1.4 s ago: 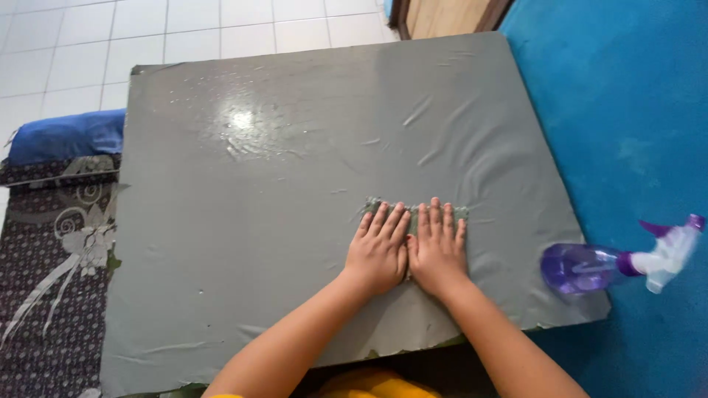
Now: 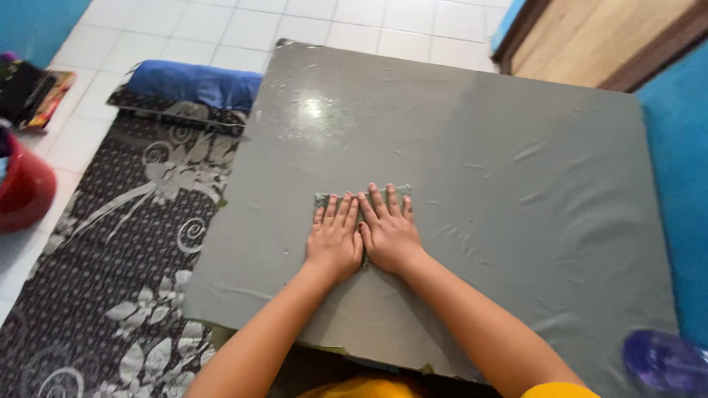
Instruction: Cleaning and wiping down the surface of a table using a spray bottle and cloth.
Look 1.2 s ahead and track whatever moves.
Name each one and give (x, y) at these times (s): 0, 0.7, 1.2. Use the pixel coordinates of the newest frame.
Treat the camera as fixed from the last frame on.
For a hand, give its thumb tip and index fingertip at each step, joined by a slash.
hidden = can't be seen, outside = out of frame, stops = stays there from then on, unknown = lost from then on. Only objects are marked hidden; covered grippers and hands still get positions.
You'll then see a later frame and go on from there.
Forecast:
grey-green cleaning cloth: (363, 206) (325, 149) (323, 110)
left hand: (357, 233)/(352, 199) (323, 166)/(314, 138) (323, 122)/(313, 96)
right hand: (363, 226)/(363, 194) (325, 161)/(326, 133) (325, 116)/(324, 90)

